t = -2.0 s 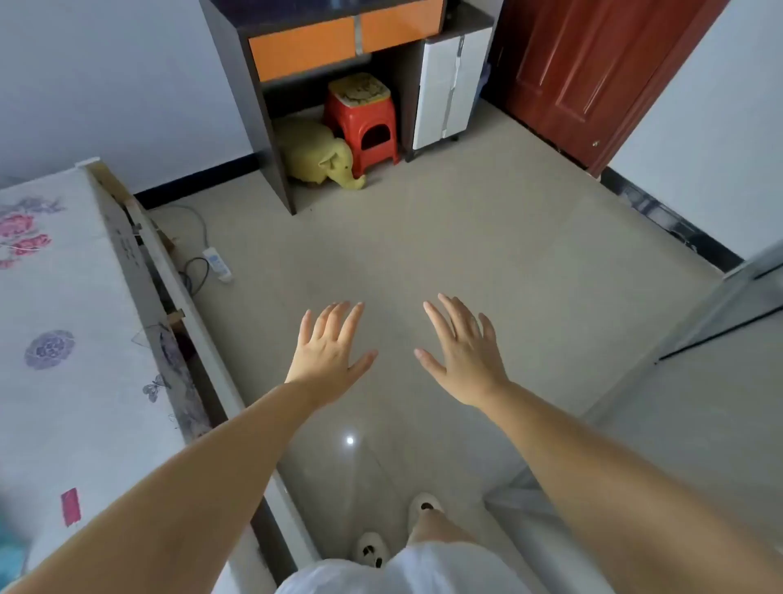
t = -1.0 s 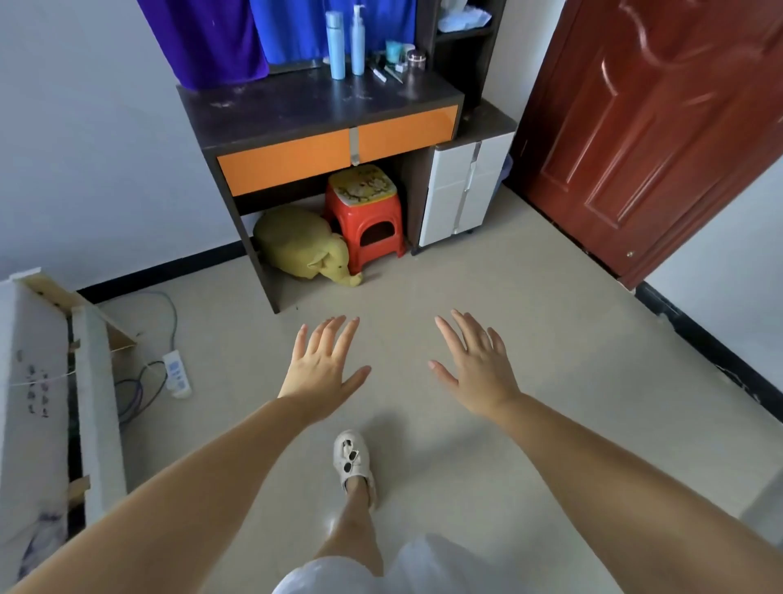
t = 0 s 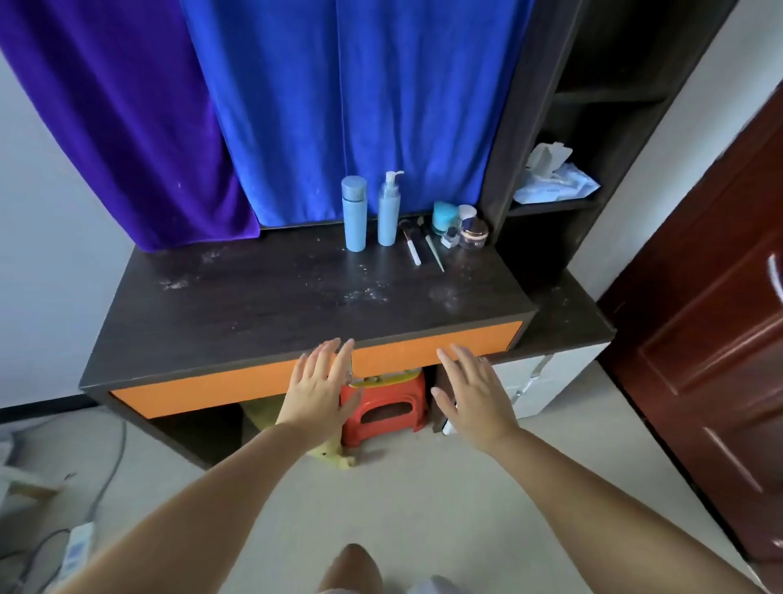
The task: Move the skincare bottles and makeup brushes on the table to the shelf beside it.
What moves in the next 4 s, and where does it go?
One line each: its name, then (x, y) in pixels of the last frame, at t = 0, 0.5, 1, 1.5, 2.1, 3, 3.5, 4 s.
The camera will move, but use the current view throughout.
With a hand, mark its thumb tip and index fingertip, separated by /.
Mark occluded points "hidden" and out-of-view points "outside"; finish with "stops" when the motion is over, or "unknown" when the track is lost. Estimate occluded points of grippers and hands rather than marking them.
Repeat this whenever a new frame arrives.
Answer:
light blue capped bottle: (355, 214) (355, 214) (354, 212) (412, 182) (652, 66) (610, 24) (608, 28) (606, 40)
light blue pump bottle: (389, 212) (389, 212) (389, 211) (463, 177) (729, 62) (656, 21) (650, 20) (650, 15)
left hand: (360, 382)/(347, 342) (357, 248)/(335, 220) (365, 223)/(349, 215) (425, 195)/(408, 186) (680, 76)/(659, 54) (638, 24)/(610, 12) (625, 34)/(607, 17) (625, 37)/(599, 18)
right hand: (435, 388)/(443, 362) (395, 252)/(408, 228) (380, 226)/(394, 217) (451, 193)/(460, 185) (707, 82)/(720, 61) (642, 36)/(655, 21) (634, 44)/(650, 29) (634, 49)/(660, 28)

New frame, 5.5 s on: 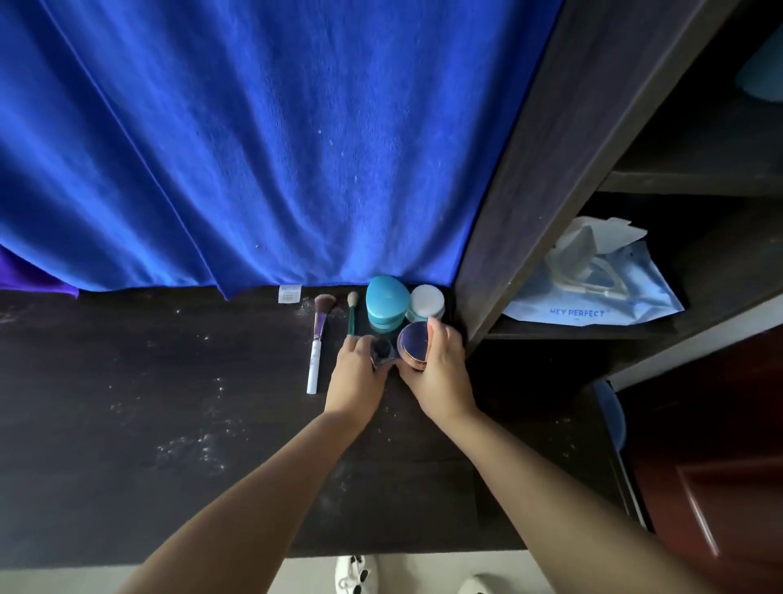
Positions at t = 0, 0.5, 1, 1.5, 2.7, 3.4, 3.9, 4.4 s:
jar with rose-gold lid: (416, 344) (676, 294) outside outside hidden outside stops
small square glass bottle: (382, 352) (608, 288) outside outside hidden outside stops
white-handled makeup brush: (317, 344) (317, 344) (317, 344) (317, 344) (310, 338) outside (685, 70) (651, 147)
green-handled makeup brush: (351, 318) (351, 318) hidden hidden (341, 330) outside (693, 104) (656, 160)
left hand: (389, 359)/(380, 343) (611, 322)/(611, 281) outside outside (306, 358)/(298, 365) (777, 226)/(782, 233) (644, 134)/(645, 142) (442, 264)/(451, 255)
right hand: (395, 366)/(428, 321) (645, 334)/(717, 246) outside outside (355, 360)/(366, 361) outside (683, 114)/(663, 121) (774, 230)/(741, 228)

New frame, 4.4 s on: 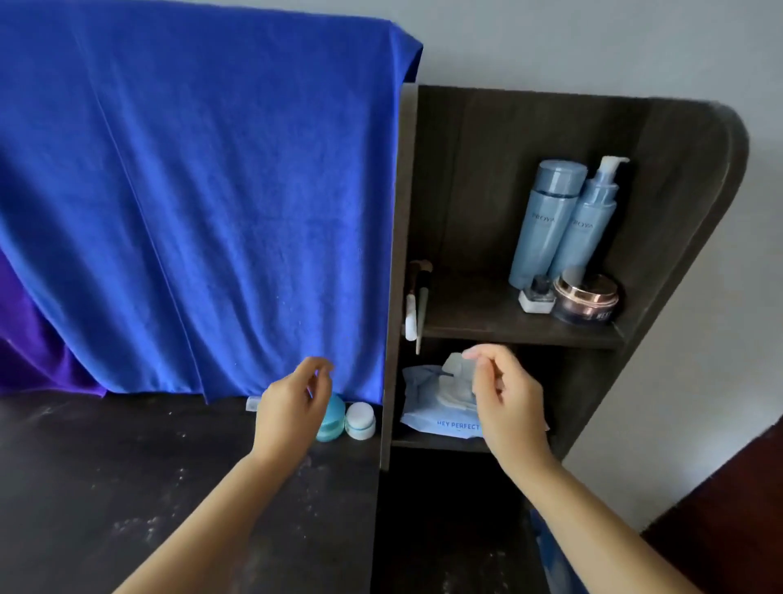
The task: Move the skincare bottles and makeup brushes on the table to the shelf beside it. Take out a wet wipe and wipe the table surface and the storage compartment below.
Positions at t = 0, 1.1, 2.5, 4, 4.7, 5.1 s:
teal cream jar: (330, 419) (294, 431) (462, 269) (460, 279) stops
small white cream jar: (360, 420) (346, 432) (499, 275) (502, 282) stops
white wet wipe: hidden hidden hidden (461, 393) (498, 380) (456, 451)
left hand: (320, 373)/(329, 368) (314, 449)/(286, 411) (479, 291)/(438, 262) (450, 370)/(446, 382) (444, 376)/(442, 385) (450, 456)/(443, 448)
right hand: (481, 358)/(462, 356) (332, 442)/(351, 409) (490, 276)/(506, 252) (467, 394)/(464, 389) (522, 360)/(517, 366) (480, 405)/(472, 416)

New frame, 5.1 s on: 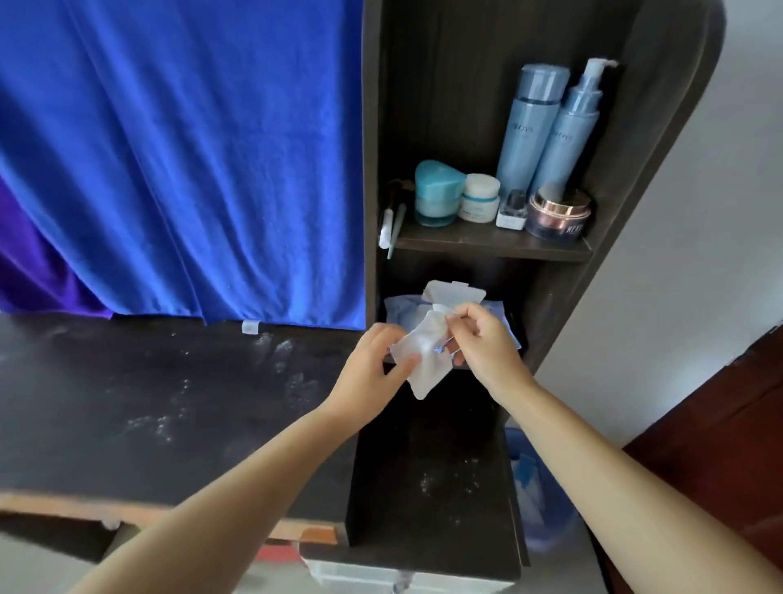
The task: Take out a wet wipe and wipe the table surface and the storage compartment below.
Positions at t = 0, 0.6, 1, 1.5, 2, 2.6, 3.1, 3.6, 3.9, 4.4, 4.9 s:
white wet wipe: (425, 352) (258, 453) (291, 481) (241, 450) (267, 413) (245, 392) (250, 361) (319, 353) (238, 344) (238, 419) (232, 384)
left hand: (418, 354)/(413, 348) (256, 420)/(261, 426) (270, 455)/(269, 458) (167, 438)/(174, 425) (163, 436)/(173, 423) (160, 437)/(174, 421) (162, 439)/(175, 425) (164, 439)/(176, 428) (163, 439)/(176, 426) (162, 440)/(175, 425) (145, 432)/(156, 412)
right hand: (450, 312)/(442, 322) (265, 427)/(268, 413) (323, 441)/(320, 428) (205, 465)/(244, 443) (240, 419)/(266, 392) (226, 402)/(239, 374) (230, 367)/(246, 344) (300, 348)/(326, 336) (226, 352)/(228, 332) (221, 442)/(231, 415) (214, 395)/(229, 366)

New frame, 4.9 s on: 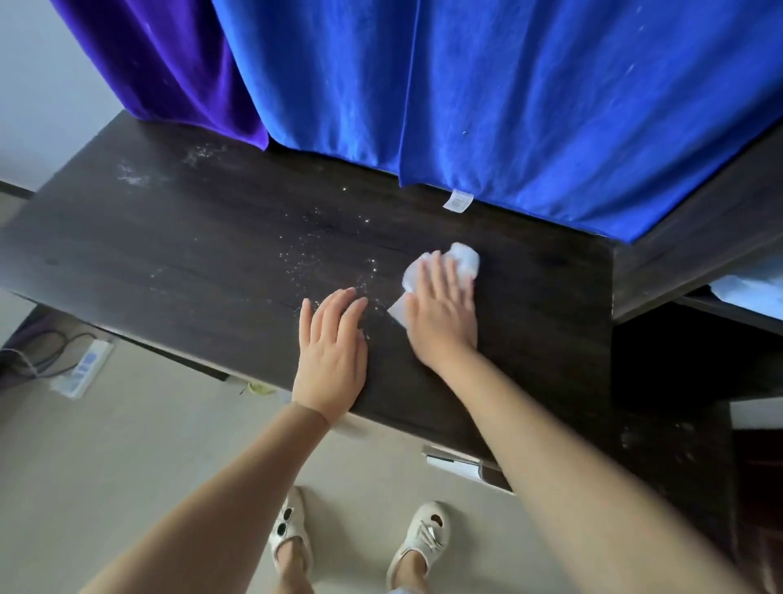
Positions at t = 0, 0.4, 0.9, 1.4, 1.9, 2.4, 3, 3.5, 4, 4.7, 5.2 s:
white wet wipe: (437, 280) (499, 339) (316, 295) (241, 249) (360, 210) (467, 249) (329, 255) (53, 227) (94, 245) (200, 204) (299, 208)
left hand: (353, 329)/(358, 302) (193, 280)/(192, 262) (178, 274)/(183, 253) (179, 275)/(188, 261) (183, 276)/(193, 270) (184, 276)/(195, 273) (53, 252)/(75, 233) outside outside/(5, 207) (25, 218)/(24, 199) (25, 228)/(37, 210)
right hand: (415, 291)/(432, 254) (473, 330)/(499, 309) (295, 317)/(306, 288) (227, 268)/(230, 231) (338, 203)/(366, 183) (443, 239)/(466, 226) (298, 249)/(337, 232) (14, 259)/(36, 220) (60, 265)/(98, 241) (178, 203)/(212, 184) (274, 200)/(312, 189)

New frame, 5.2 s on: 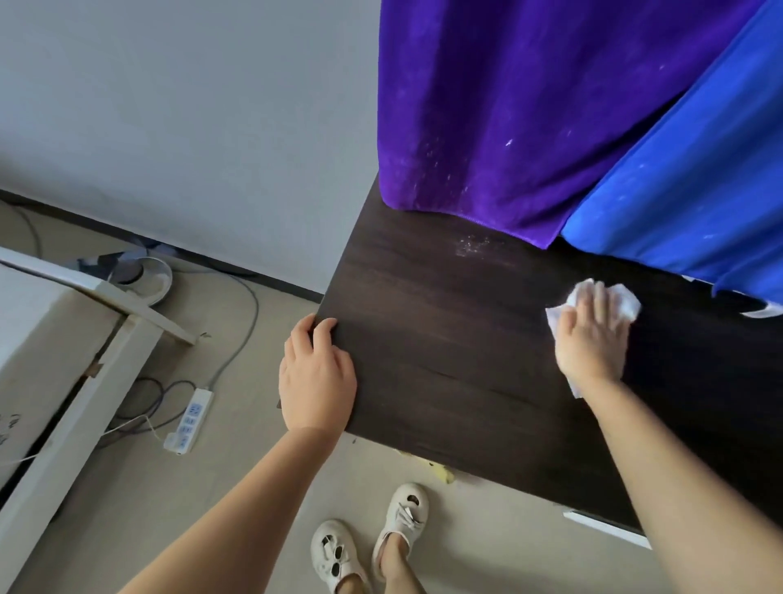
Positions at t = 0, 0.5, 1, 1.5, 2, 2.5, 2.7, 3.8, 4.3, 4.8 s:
white wet wipe: (592, 314) (367, 233) (384, 228) (342, 341) (500, 371) (654, 455) outside outside outside outside
left hand: (331, 350)/(329, 324) (334, 348)/(330, 326) (330, 343)/(329, 325) (294, 324)/(309, 308) (334, 350)/(332, 328) (374, 376)/(368, 347) (538, 429)/(538, 397) outside outside outside
right hand: (573, 308)/(589, 288) (356, 251)/(355, 219) (369, 236)/(384, 206) (317, 391)/(316, 336) (474, 376)/(502, 346) (628, 467)/(630, 432) outside/(769, 520) outside outside outside

